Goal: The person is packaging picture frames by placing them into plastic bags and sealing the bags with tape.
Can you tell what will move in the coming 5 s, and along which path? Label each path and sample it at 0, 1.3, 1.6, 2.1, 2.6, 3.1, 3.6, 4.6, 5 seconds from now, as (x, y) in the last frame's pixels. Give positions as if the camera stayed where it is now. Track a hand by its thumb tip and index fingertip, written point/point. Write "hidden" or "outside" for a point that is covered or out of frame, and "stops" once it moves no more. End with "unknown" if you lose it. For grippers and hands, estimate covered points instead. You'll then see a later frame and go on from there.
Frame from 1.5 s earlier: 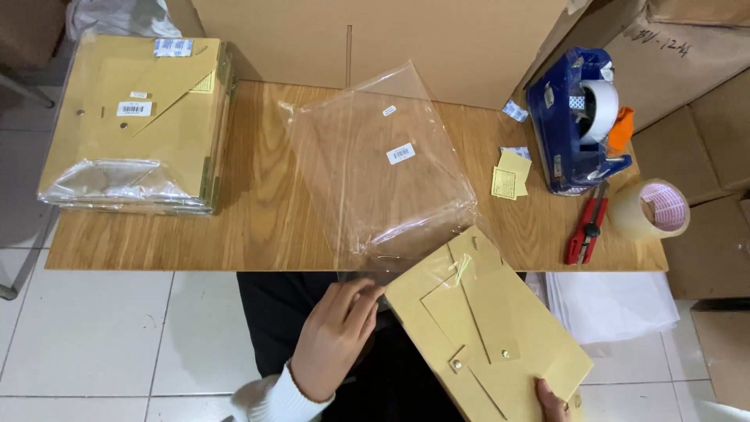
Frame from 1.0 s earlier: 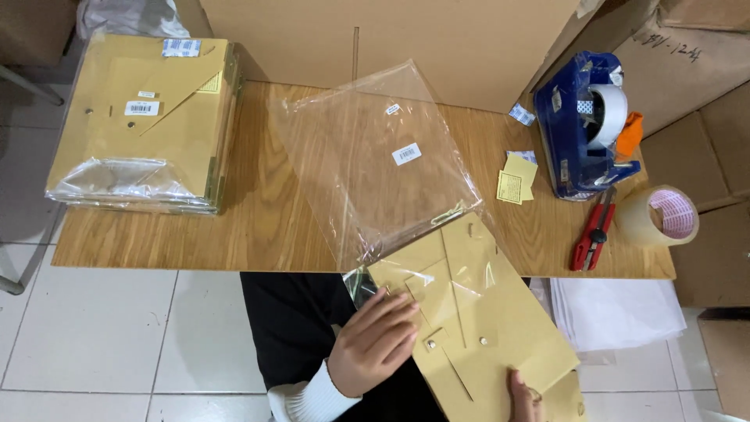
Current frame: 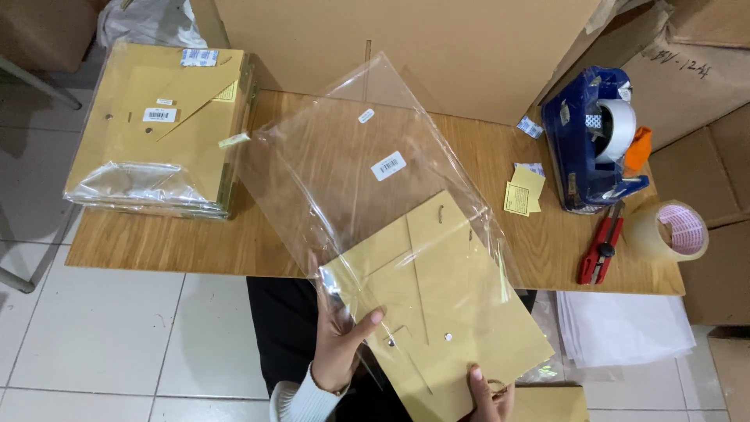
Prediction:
picture frame with tan backing: (436, 307) (427, 264) (422, 256) (405, 234) (410, 213) (406, 212) (407, 204) (403, 199) (403, 199)
clear plastic bag with barcode: (381, 205) (407, 246) (405, 245) (390, 234) (401, 211) (394, 211) (397, 210) (397, 234) (397, 235)
left hand: (380, 315)/(322, 257) (378, 311)/(342, 244) (380, 315)/(341, 247) (347, 305)/(331, 267) (342, 270)/(341, 223) (355, 348)/(341, 369) (378, 314)/(384, 324) (394, 347)/(396, 359) (395, 349)/(390, 362)
right hand: (473, 370)/(497, 348) (439, 340)/(436, 320) (442, 329)/(439, 306) (420, 315)/(409, 319) (393, 314)/(394, 309) (403, 306)/(401, 296) (388, 300)/(393, 278) (393, 292)/(376, 271) (380, 298)/(373, 264)

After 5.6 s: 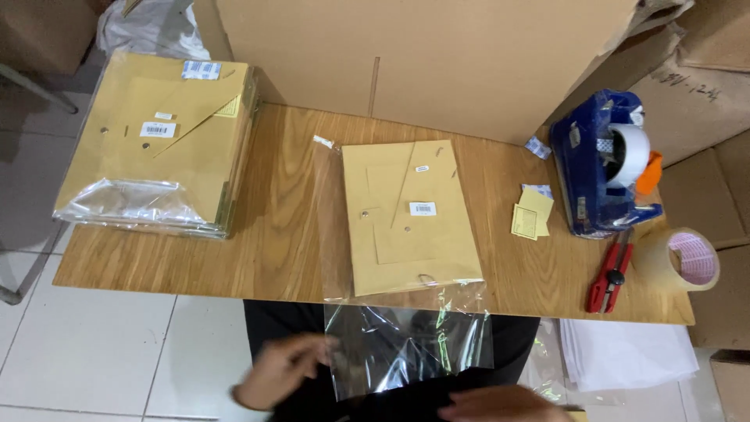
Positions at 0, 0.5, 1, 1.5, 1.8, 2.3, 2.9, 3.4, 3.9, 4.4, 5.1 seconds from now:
picture frame with tan backing: (410, 215) (410, 215) (410, 215) (410, 215) (410, 215) (396, 211) (391, 202) stops
clear plastic bag with barcode: (403, 258) (403, 258) (403, 258) (403, 258) (403, 258) (402, 257) (398, 240) stops
yellow printed label card: (524, 222) (524, 222) (524, 222) (516, 220) (521, 215) (535, 190) (436, 360) (412, 270) (409, 250) (416, 233) (420, 224)
left hand: (321, 356)/(337, 342) (301, 136)/(309, 127) (295, 118)/(311, 117) (328, 138)/(325, 127) (343, 134)/(337, 131) (349, 149)/(343, 143) (342, 139)/(333, 138) stops
right hand: (478, 415)/(452, 397) (551, 169)/(549, 156) (519, 191)/(517, 181) (511, 227)/(512, 210) (513, 223)/(514, 200) (529, 192)/(536, 180) (454, 357)/(435, 349) (408, 305)/(439, 266) (400, 295)/(439, 259) (399, 293)/(422, 250) (388, 289)/(420, 242)

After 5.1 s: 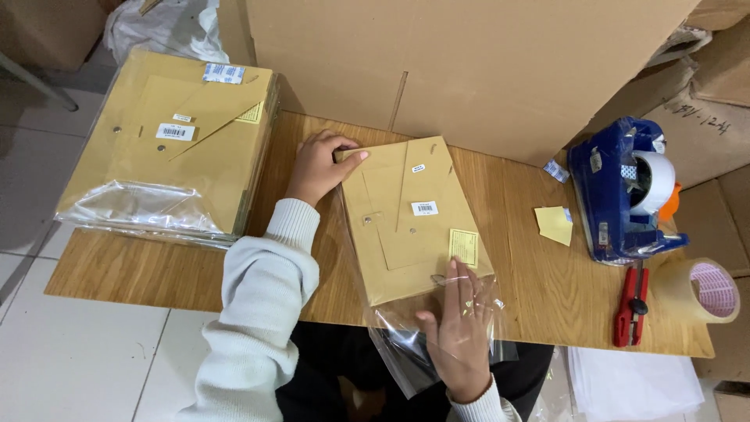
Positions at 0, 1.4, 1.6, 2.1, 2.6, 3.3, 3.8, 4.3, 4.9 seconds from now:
yellow printed label card: (463, 247) (464, 252) (465, 251) (466, 256) (469, 258) (469, 246) (464, 238) (464, 235) (466, 231)
right hand: (417, 314)/(450, 264) (414, 311)/(437, 262) (422, 309)/(443, 265) (435, 306)/(451, 267) (424, 307)/(453, 258) (415, 302)/(446, 258) (417, 301)/(451, 254) (410, 307)/(449, 251) (410, 305)/(440, 255)

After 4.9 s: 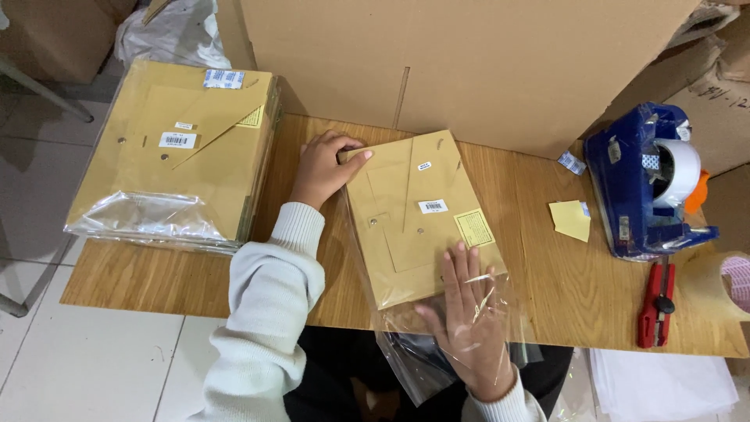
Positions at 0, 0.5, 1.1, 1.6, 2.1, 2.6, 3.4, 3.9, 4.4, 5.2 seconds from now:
blue and white silica gel packet: (572, 163) (572, 163) (569, 170) outside (463, 371) (447, 324) (446, 263) (440, 243) (440, 226) (447, 213)
right hand: (416, 308)/(446, 256) (597, 231)/(584, 210) (561, 173)/(574, 160) (526, 415)/(514, 413) (475, 363)/(475, 322) (467, 344)/(458, 322) (427, 295)/(446, 255) (413, 295)/(445, 245) (420, 282)/(432, 239) (416, 261)/(444, 226)

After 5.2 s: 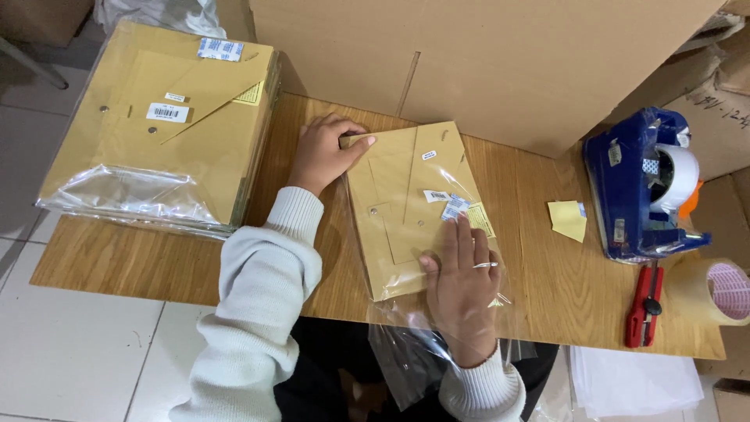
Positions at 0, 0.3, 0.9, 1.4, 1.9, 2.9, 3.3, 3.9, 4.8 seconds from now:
yellow printed label card: (476, 222) (476, 222) (476, 222) (476, 222) (476, 222) (476, 222) (481, 226) (471, 241) (475, 229)
right hand: (419, 257)/(450, 222) (424, 251)/(449, 216) (428, 249)/(448, 216) (430, 249)/(444, 211) (435, 249)/(443, 211) (432, 246)/(445, 213) (431, 259)/(455, 223) (425, 281)/(451, 244) (430, 266)/(454, 235)

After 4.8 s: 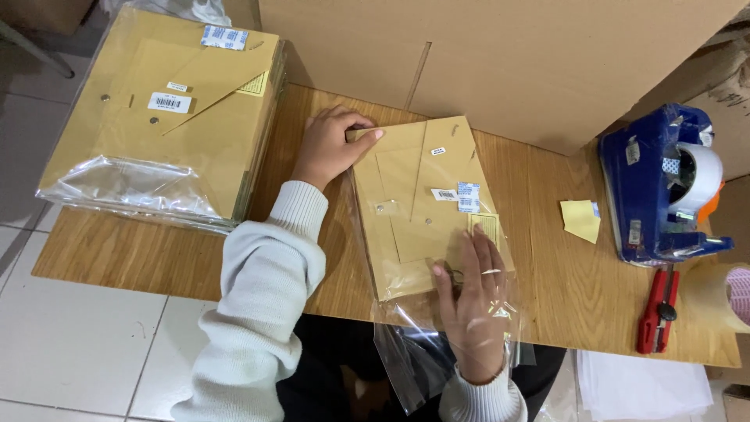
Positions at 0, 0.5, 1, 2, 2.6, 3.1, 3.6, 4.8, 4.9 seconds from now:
yellow printed label card: (484, 231) (484, 227) (486, 247) stops
left hand: (381, 134)/(373, 130) (382, 134)/(374, 129) (388, 129)/(379, 107) (333, 140)/(349, 121) (341, 155)/(344, 112) (338, 157)/(348, 120) (349, 149)/(349, 115) (378, 168)/(380, 155) (382, 170)/(388, 159)
right hand: (436, 268)/(463, 237) (438, 287)/(467, 244) outside/(516, 415) (507, 366)/(508, 338) (495, 367)/(504, 338) (493, 365)/(504, 336) (522, 354)/(513, 328) (403, 347)/(402, 339) (404, 349)/(405, 341)

